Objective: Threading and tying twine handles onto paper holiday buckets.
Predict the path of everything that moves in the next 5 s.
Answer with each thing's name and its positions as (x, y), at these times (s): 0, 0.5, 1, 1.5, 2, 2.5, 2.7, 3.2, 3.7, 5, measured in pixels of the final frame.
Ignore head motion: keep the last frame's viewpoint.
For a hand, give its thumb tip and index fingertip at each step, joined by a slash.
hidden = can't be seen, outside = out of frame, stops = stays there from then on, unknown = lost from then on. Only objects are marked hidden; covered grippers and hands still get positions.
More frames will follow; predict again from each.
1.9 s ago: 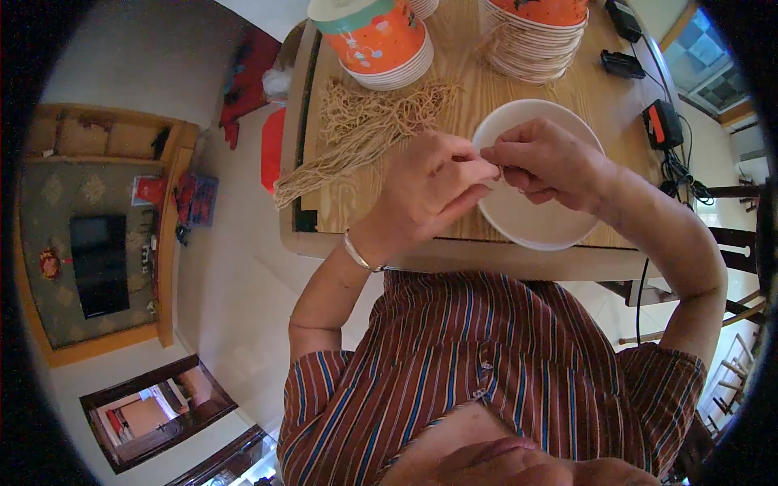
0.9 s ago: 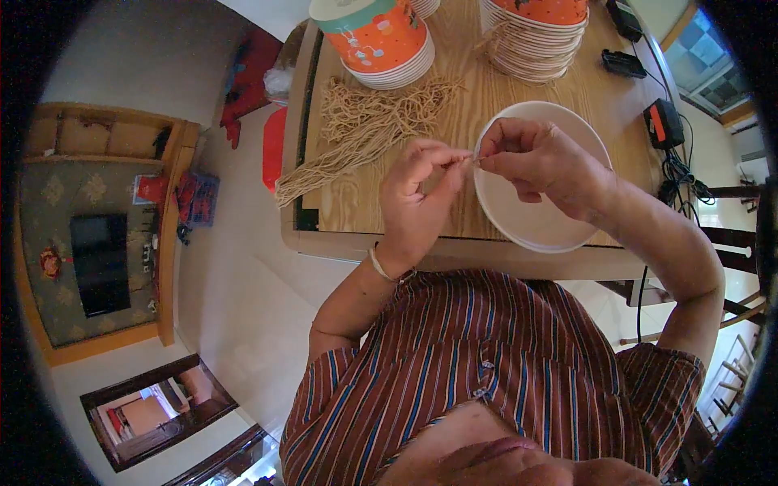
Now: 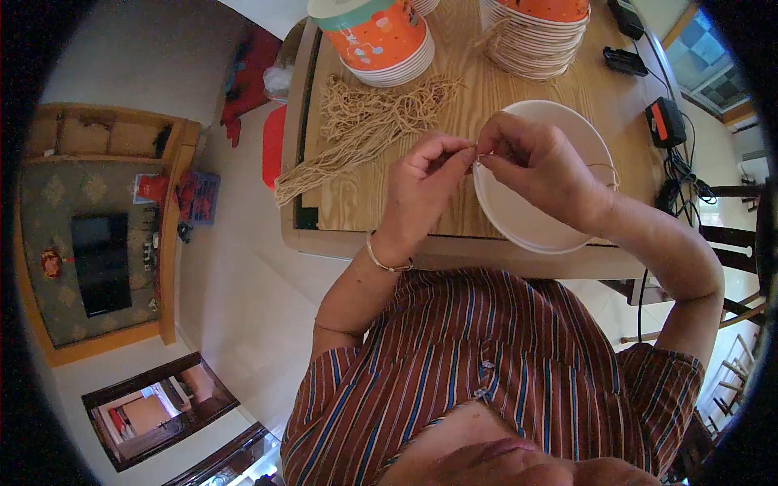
piece of tan twine: (596, 165) (594, 163) (597, 161) (594, 156) (594, 154) (594, 147) (598, 155) (517, 170) (601, 152) (592, 149)
right hand: (485, 161)/(487, 154) (488, 157)/(488, 149) (491, 149)/(495, 137) (496, 150)/(499, 142) (499, 162)/(486, 141) (501, 175)/(491, 159) (495, 150)/(494, 139) (496, 151)/(496, 157) (490, 155)/(493, 157) (488, 150)/(488, 144)

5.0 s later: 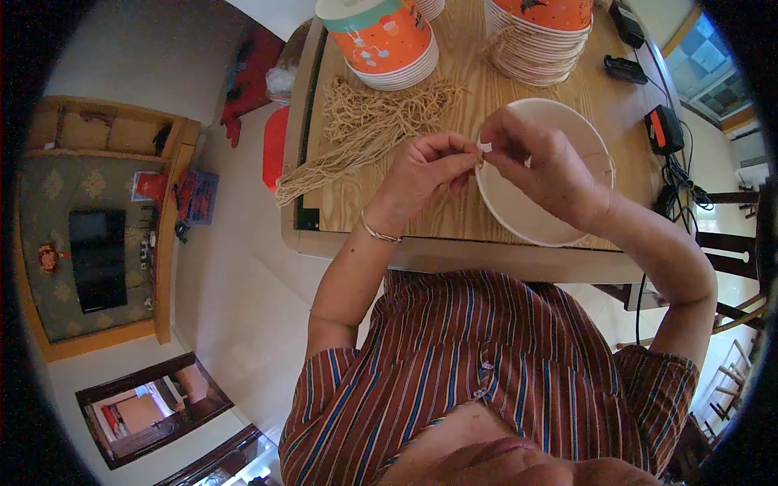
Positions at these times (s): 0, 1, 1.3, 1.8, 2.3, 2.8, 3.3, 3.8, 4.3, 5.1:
paper bucket with white interior: (543, 174) (556, 170) stops
piece of tan twine: (592, 154) (604, 152) (609, 153) (495, 160) (600, 149) (608, 151) (522, 185) (605, 152) (611, 152) (502, 161)
left hand: (468, 157)/(475, 152) (482, 164)/(482, 159) (488, 169)/(485, 165) (480, 163)/(486, 163) (481, 157)/(487, 160) (487, 167)/(489, 158) (486, 167)/(489, 164) (490, 165)/(493, 163) (492, 164)/(496, 164) (490, 167)/(492, 158)
right hand: (491, 154)/(491, 148) (495, 157)/(499, 161) (494, 155)/(495, 161) (502, 164)/(499, 160) (501, 165)/(502, 153) (508, 151)/(508, 149) (504, 166)/(504, 161) (499, 150)/(506, 153) (507, 139)/(515, 148) (513, 161)/(516, 157)

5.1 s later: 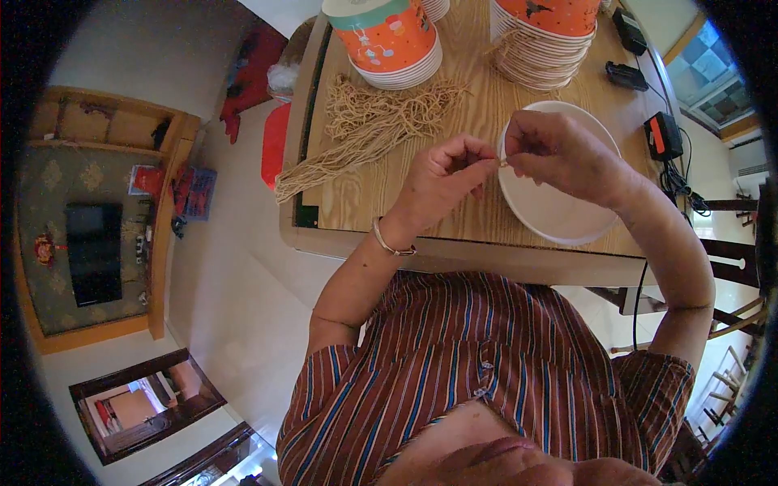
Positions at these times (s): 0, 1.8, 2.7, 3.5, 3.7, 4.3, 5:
piece of tan twine: (504, 163) (495, 164) (488, 150) (498, 162) (529, 154) (537, 140) (551, 98)
right hand: (515, 163)/(518, 158) (506, 160)/(512, 156) (501, 158)/(508, 148) (505, 160)/(506, 146) (536, 163)/(533, 150) (554, 133)/(554, 138) (563, 89)/(560, 100)

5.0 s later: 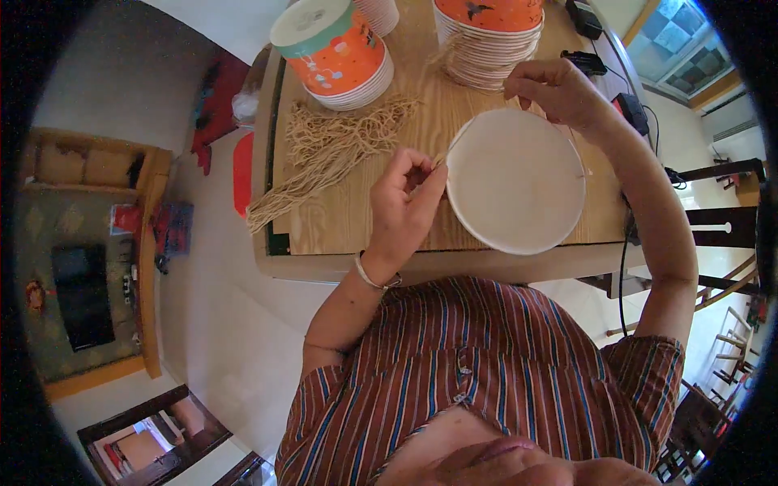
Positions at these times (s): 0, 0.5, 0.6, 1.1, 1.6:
paper bucket with white interior: (515, 181) (518, 185) (515, 186) (517, 189) (504, 155)
piece of tan twine: (501, 97) (515, 105) (511, 107) (581, 180) (525, 255)
left hand: (443, 170)/(435, 173) (438, 166)/(443, 168) (434, 161)/(436, 160) (456, 182)/(445, 180) (422, 166)/(409, 162)
right hand: (513, 87)/(512, 98) (507, 125)/(503, 130) (510, 134)/(502, 133) (578, 166)/(595, 176) (575, 145)/(582, 152)

